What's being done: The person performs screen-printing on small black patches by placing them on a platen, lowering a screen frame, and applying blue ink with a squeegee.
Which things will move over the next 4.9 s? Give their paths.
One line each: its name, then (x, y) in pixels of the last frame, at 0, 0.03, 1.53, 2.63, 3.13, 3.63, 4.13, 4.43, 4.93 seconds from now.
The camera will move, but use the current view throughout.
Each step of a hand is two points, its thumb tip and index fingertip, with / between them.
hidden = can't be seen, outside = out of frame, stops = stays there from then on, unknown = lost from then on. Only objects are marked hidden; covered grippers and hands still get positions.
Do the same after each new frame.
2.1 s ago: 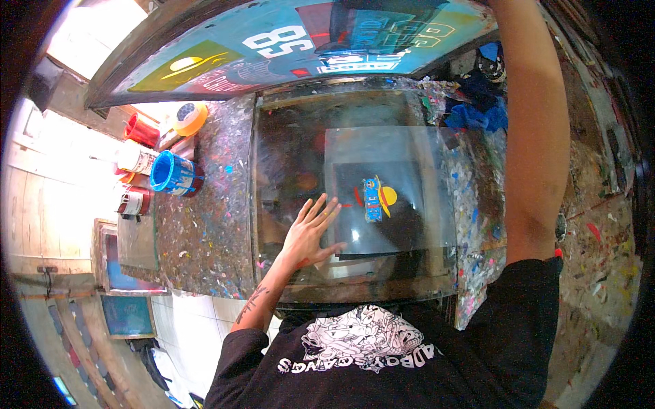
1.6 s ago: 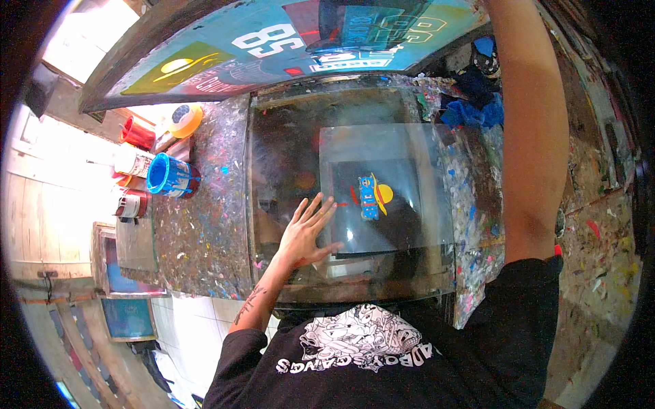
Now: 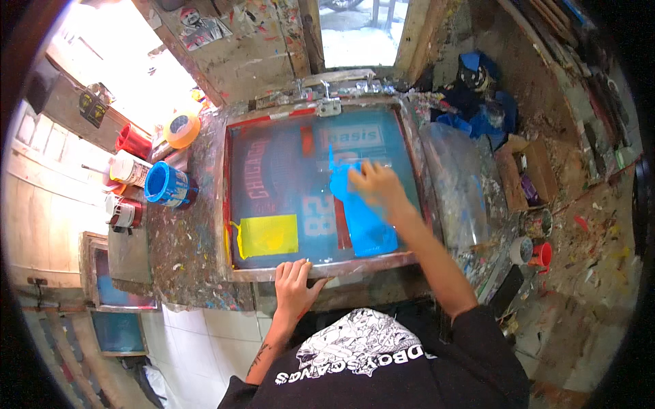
wooden screen-printing frame: (322, 189) (320, 189) (272, 81) (305, 56) (306, 57) (306, 54) (305, 52) (308, 52) (327, 146)
small squeegee: (366, 174) (367, 183) outside hidden hidden hidden hidden hidden (394, 152)
clear plastic alignment sheet: (456, 184) (456, 184) (456, 184) (381, 199) (380, 198) (382, 200) (383, 199) (383, 199) (413, 193)
black patch with hat logo: hidden hidden (214, 244) (184, 369) hidden hidden hidden hidden hidden
dark brown patch with hat logo: hidden hidden (356, 227) (372, 211) (371, 210) (373, 212) (375, 215) stops
left hand: (323, 281)/(311, 266) (323, 283)/(310, 268) (200, 230)/(192, 218) (338, 257)/(335, 215) stops
right hand: (357, 189)/(359, 179) (357, 200)/(359, 190) (387, 47)/outside (341, 9)/outside (357, 10)/outside (352, 4)/outside (351, 2)/outside (348, 16)/outside (383, 175)/(388, 120)

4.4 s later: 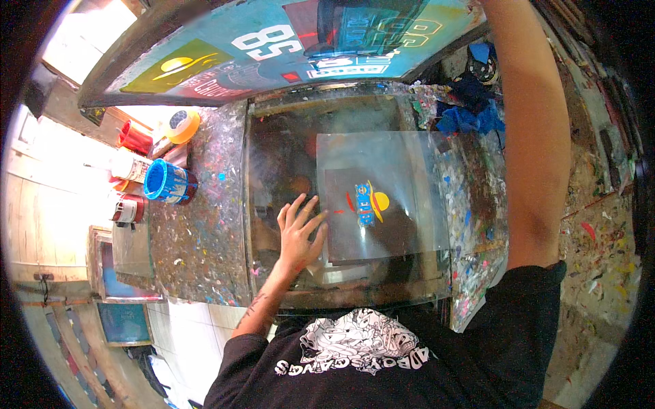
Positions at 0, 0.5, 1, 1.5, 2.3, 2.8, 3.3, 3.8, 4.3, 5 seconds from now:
wooden screen-printing frame: (285, 43) (308, 146) (319, 187) (316, 186) (319, 184) (313, 182) (249, 89) (268, 73) (282, 54) (279, 50)
small squeegee: hidden (385, 151) (369, 223) (389, 165) (372, 226) (383, 237) (375, 23) hidden hidden hidden
clear plastic alignment sheet: (382, 195) (413, 192) (462, 186) (462, 186) (462, 186) (462, 186) (462, 186) (462, 186) (380, 196) (380, 196)
dark brown patch with hat logo: (368, 212) (368, 212) hidden hidden hidden hidden (362, 215) (205, 238) (145, 291) hidden
dark brown patch with hat logo: hidden hidden hidden hidden hidden hidden hidden (343, 221) (367, 213) (368, 211)
left hand: (327, 231)/(325, 211) (343, 236)/(284, 187) (322, 276)/(308, 263) (326, 276)/(312, 262) (326, 278)/(313, 264) (316, 274)/(297, 256) (341, 186)/(333, 165) (203, 226)/(189, 217) (336, 251)/(330, 211) unknown
right hand: outside (374, 176)/(377, 115) (353, 243)/(358, 231) (382, 152)/(395, 148) (359, 240)/(365, 231) (367, 270)/(367, 234) (349, 102)/(371, 6) (343, 47)/outside (329, 3)/outside outside

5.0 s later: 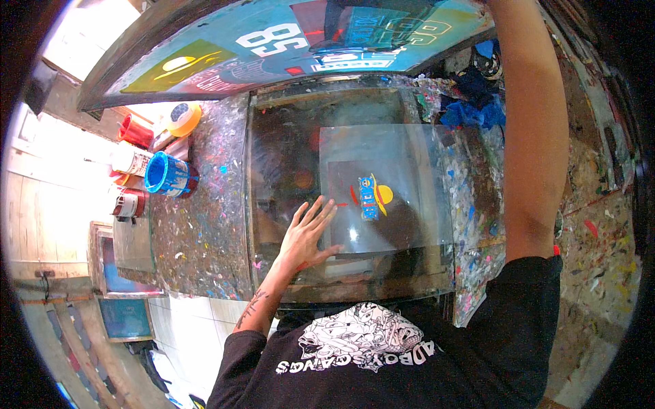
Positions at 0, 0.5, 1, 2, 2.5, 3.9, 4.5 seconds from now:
wooden screen-printing frame: (287, 41) (288, 41) (290, 37) (324, 178) (323, 178) (255, 73) (291, 47)
small squeegee: hidden hidden hidden (369, 147) (380, 238) hidden hidden
clear plastic alignment sheet: (385, 189) (385, 189) (410, 176) (441, 191) (441, 191) (441, 191) (385, 186)
dark brown patch with hat logo: (373, 205) (373, 204) (364, 197) hidden hidden (182, 249) (191, 241)
right hand: outside outside outside (355, 161)/(360, 147) (369, 263)/(369, 242) (361, 39)/outside outside

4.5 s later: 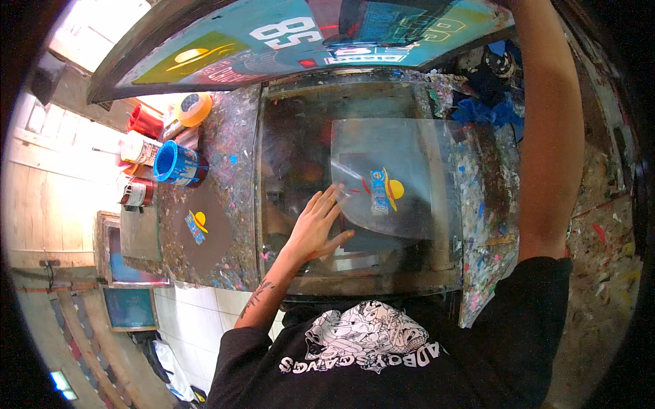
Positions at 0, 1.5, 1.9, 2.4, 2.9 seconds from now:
wooden screen-printing frame: (302, 36) (301, 27) (302, 25) (332, 137) (331, 169)
small squeegee: hidden hidden hidden (411, 173) (380, 193)
clear plastic alignment sheet: (394, 179) (395, 182) (396, 184) (449, 182) (500, 181)
left hand: (351, 231)/(347, 197) (348, 238)/(343, 195) (340, 220)/(338, 194) (344, 235)/(304, 194) (334, 261)/(320, 247)
right hand: outside outside outside (388, 201)/(397, 135) (367, 205)/(374, 194)

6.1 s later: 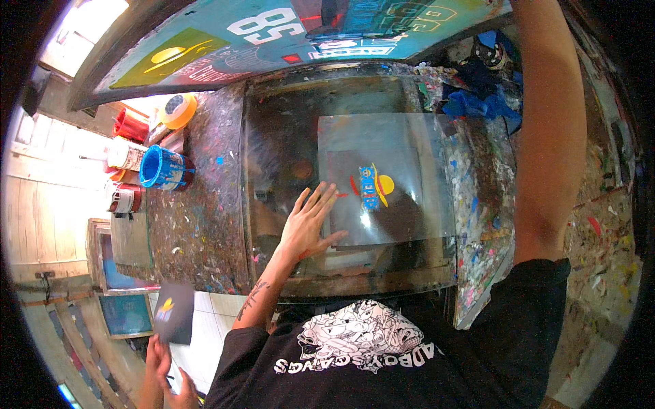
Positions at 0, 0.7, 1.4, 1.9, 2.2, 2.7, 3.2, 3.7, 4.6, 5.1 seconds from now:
wooden screen-printing frame: (287, 31) (291, 53) (325, 168) (325, 169) (321, 156) (260, 68) (281, 52) (290, 43) (292, 100) (294, 133)
small squeegee: hidden hidden (373, 142) (379, 231) (399, 198) hidden hidden hidden hidden (393, 122)
clear plastic alignment sheet: (387, 179) (445, 169) (445, 169) (445, 169) (445, 169) (445, 169) (445, 169) (387, 177) (386, 179) (471, 190)
dark brown patch with hat logo: (374, 195) (365, 183) hidden hidden hidden (353, 195) (185, 235) (185, 235) hidden hidden
left hand: (345, 234)/(335, 192) (426, 230)/(435, 178) (328, 260)/(315, 245) (326, 262)/(312, 247) (317, 248)/(293, 225) (318, 190)/(321, 175) (327, 214)/(314, 186) (341, 224)/(337, 191) (336, 224)/(334, 193) (349, 228)/(301, 178)
right hand: outside (386, 69)/(386, 10) (358, 154)/(365, 142) (366, 258)/(368, 238) (387, 242)/(381, 186) (343, 56)/outside (380, 7)/outside outside unknown

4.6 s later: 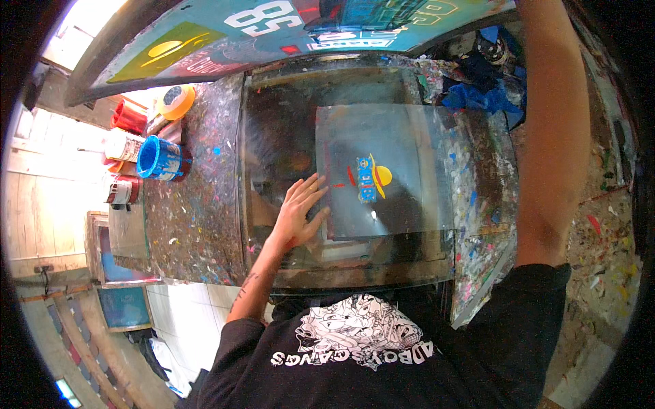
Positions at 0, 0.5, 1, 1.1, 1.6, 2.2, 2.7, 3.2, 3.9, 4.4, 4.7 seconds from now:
wooden screen-printing frame: (283, 88) (285, 121) (319, 158) (323, 158) (324, 158) (320, 158) (248, 65) (247, 62) (271, 39) (288, 26) (288, 23)
small squeegee: hidden (387, 110) (385, 189) (379, 143) (367, 120) (379, 221) (376, 1) hidden hidden hidden hidden
clear plastic alignment sheet: (383, 171) (465, 180) (465, 180) (465, 180) (465, 180) (465, 180) (465, 180) (465, 180) (383, 166) stops
dark grey patch with hat logo: (370, 188) (370, 188) hidden hidden hidden hidden (370, 187) (197, 220) (185, 236) hidden hidden
black patch with hat logo: hidden hidden hidden hidden hidden hidden hidden (334, 208) (373, 183) stops
left hand: (333, 215)/(331, 185) (342, 218)/(292, 166) (320, 253)/(305, 235) (321, 253)/(307, 234) (323, 254)/(310, 238) (316, 259)/(300, 243) (342, 167)/(336, 146) (199, 206)/(183, 195) (340, 229)/(333, 187) stops

